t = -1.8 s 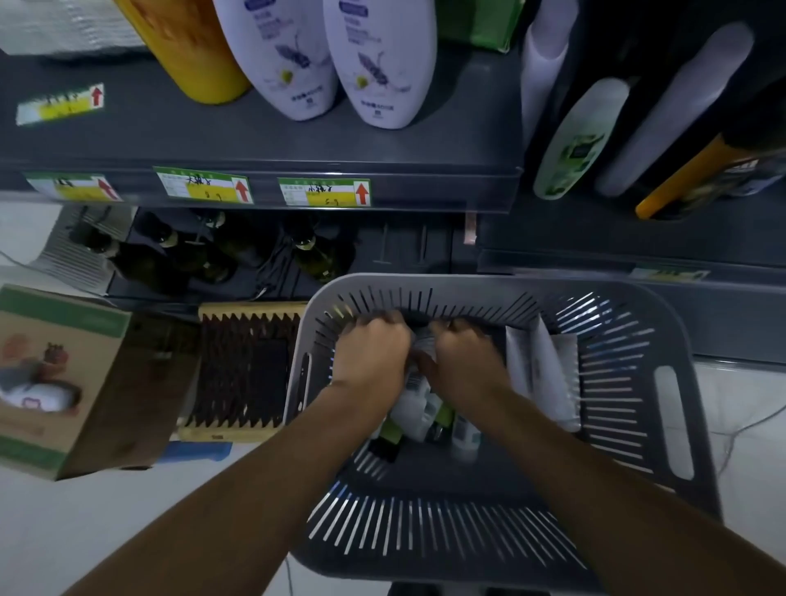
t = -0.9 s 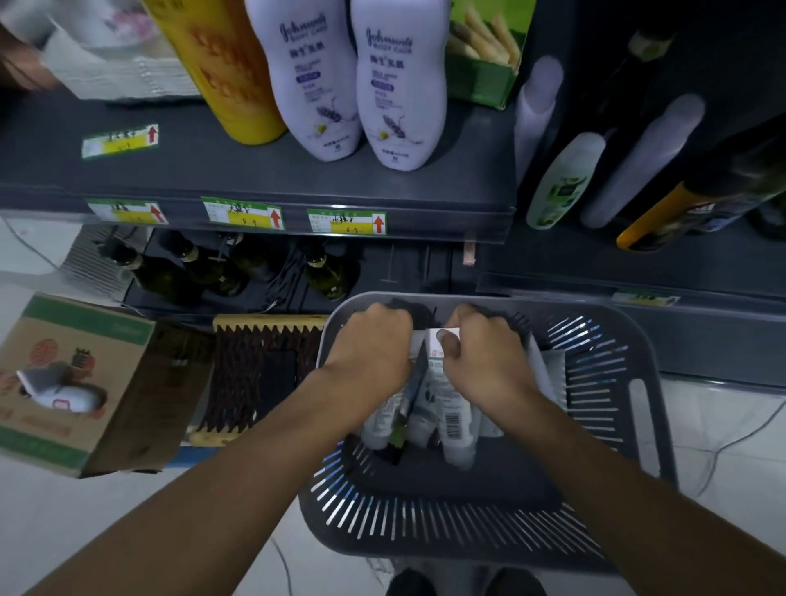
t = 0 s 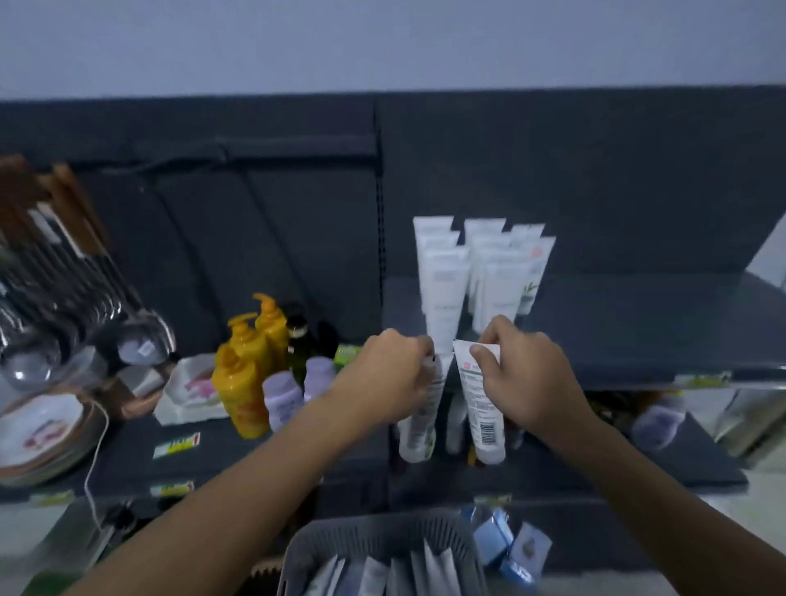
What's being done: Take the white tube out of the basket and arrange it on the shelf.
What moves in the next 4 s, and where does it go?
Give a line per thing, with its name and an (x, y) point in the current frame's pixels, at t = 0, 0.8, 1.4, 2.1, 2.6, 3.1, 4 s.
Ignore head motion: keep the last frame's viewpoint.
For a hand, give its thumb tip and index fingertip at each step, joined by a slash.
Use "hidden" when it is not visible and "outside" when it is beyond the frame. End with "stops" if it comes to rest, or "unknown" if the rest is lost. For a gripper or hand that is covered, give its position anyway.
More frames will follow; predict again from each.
white tube with green print and barcode: (421, 412) (585, 313) (572, 302) (571, 301) (565, 295) stops
white tube with green print and barcode: (481, 403) (591, 282) (554, 269) (556, 268) (548, 270) stops
left hand: (426, 366)/(421, 357) (583, 267)/(574, 268) (571, 261)/(563, 264) (570, 260)/(552, 273) (562, 242)/(546, 250) (470, 272)/(461, 274) (326, 545)/(332, 530)
right hand: (476, 344)/(486, 350) (594, 238)/(601, 244) (554, 258)/(563, 261) (555, 259)/(558, 260) (556, 238)/(560, 238) (481, 269)/(483, 270) (357, 535)/(356, 522)

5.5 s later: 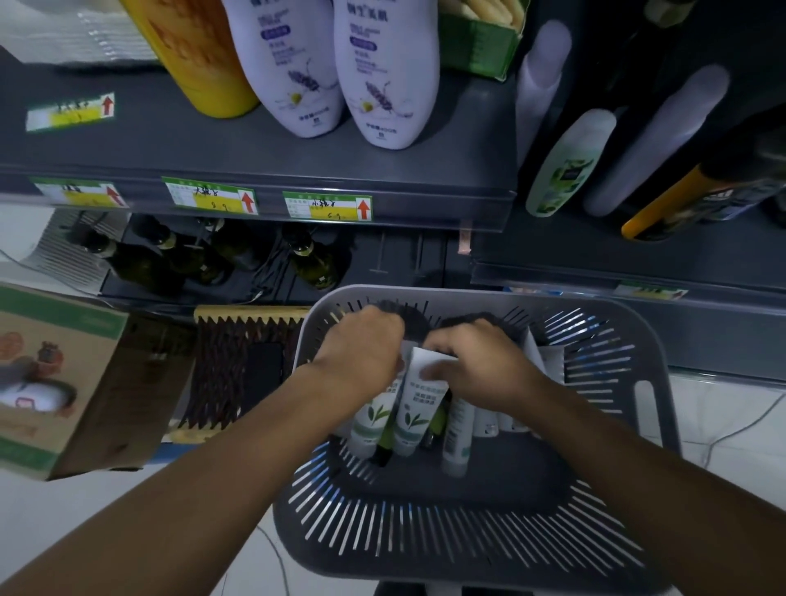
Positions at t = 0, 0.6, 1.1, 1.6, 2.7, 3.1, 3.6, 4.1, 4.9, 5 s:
white tube with green leaves and red logo: (375, 412) (457, 318) hidden hidden hidden hidden hidden hidden hidden hidden
white tube with green leaves and red logo: (420, 401) (639, 329) hidden hidden hidden hidden hidden hidden hidden hidden
left hand: (394, 353)/(388, 332) (478, 198)/(494, 194) unknown
right hand: (421, 371)/(435, 372) (628, 224)/(759, 252) unknown

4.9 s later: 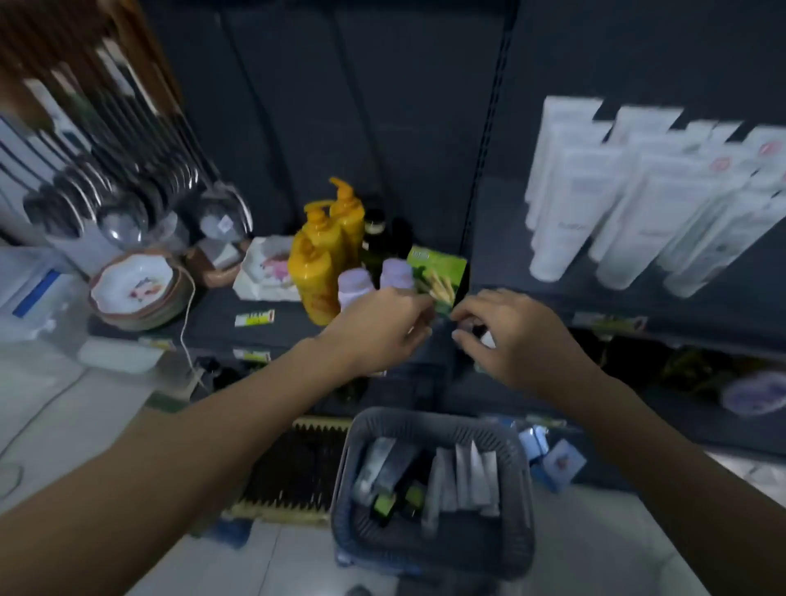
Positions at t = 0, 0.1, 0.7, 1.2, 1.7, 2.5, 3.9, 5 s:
white tube with green leaves and red logo: (372, 469) (372, 469) (384, 480) (390, 485) (395, 479) (530, 373) outside outside
white tube with aloe picture: (434, 492) (434, 492) (434, 492) (425, 503) (440, 475) (574, 378) outside outside
left hand: (424, 325)/(424, 319) (409, 366)/(409, 361) (389, 450)/(388, 448) (383, 448)/(385, 444) (405, 446)/(394, 447) (557, 335)/(541, 318) outside outside
right hand: (458, 334)/(460, 326) (436, 368)/(436, 356) (451, 472)/(431, 456) (427, 481)/(425, 475) (442, 452)/(444, 455) (577, 336)/(597, 343) outside outside

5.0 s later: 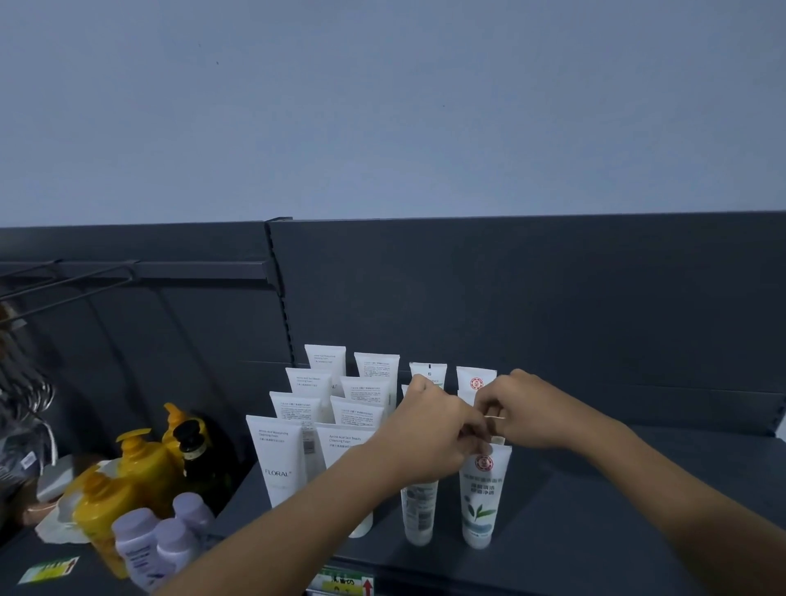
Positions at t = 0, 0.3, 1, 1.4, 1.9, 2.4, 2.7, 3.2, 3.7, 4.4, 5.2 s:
wide white tube with small print: hidden hidden hidden outside outside outside outside outside outside (410, 547) (550, 447)
wide white tube with small print: hidden hidden hidden outside outside outside outside outside outside (508, 538) (574, 408)
left hand: (487, 430)/(487, 431) (486, 417)/(473, 421) (274, 416)/(285, 399) (121, 564)/(143, 541) outside outside outside outside outside (434, 492)/(420, 461) (540, 407)/(545, 404)
right hand: (482, 426)/(486, 433) (487, 410)/(478, 419) (328, 417)/(336, 407) (170, 568)/(189, 538) outside outside outside outside outside (505, 505)/(537, 484) (572, 407)/(573, 393)

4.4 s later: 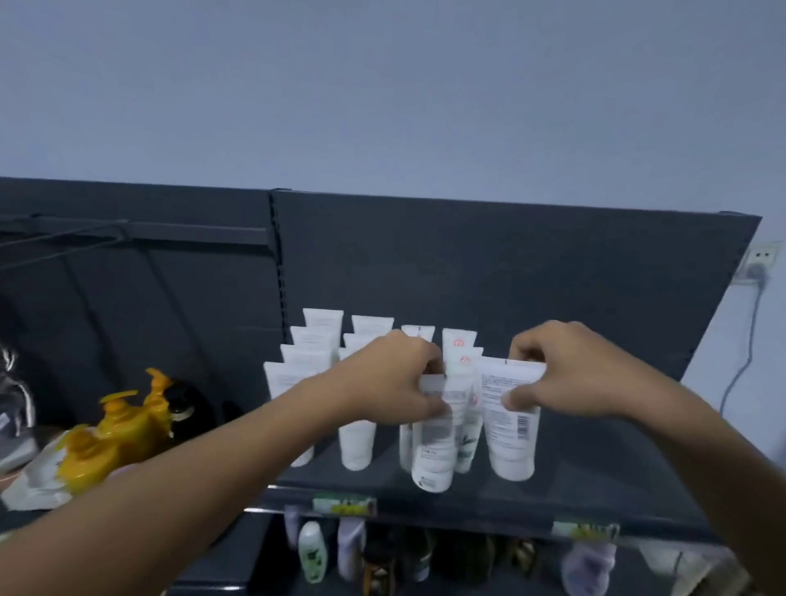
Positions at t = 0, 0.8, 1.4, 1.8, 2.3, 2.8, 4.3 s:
wide white tube with small print: (437, 434) (529, 380) (516, 388) (513, 388) (507, 385) stops
wide white tube with small print: (511, 419) (538, 358) (513, 358) (512, 357) (499, 356) stops
left hand: (448, 402)/(435, 383) (515, 355)/(518, 353) (508, 358)/(509, 361) (505, 354)/(508, 359) (505, 336)/(504, 339) (428, 328)/(424, 326) outside
right hand: (505, 404)/(528, 388) (537, 357)/(538, 347) (497, 365)/(504, 358) (497, 364)/(504, 357) (504, 350)/(506, 337) (458, 332)/(461, 320) outside

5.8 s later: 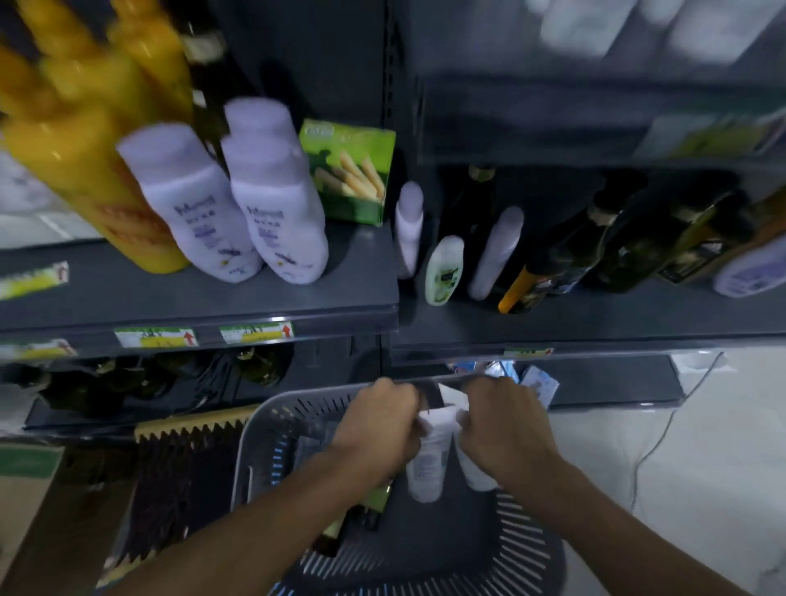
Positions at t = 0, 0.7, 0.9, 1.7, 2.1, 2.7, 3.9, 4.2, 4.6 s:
wide white tube with barcode: (430, 456) outside outside outside outside outside outside stops
wide white tube with blue logo: (470, 442) outside hidden outside outside outside outside stops
left hand: (420, 419)/(414, 416) outside unknown
right hand: (465, 412)/(467, 402) outside unknown

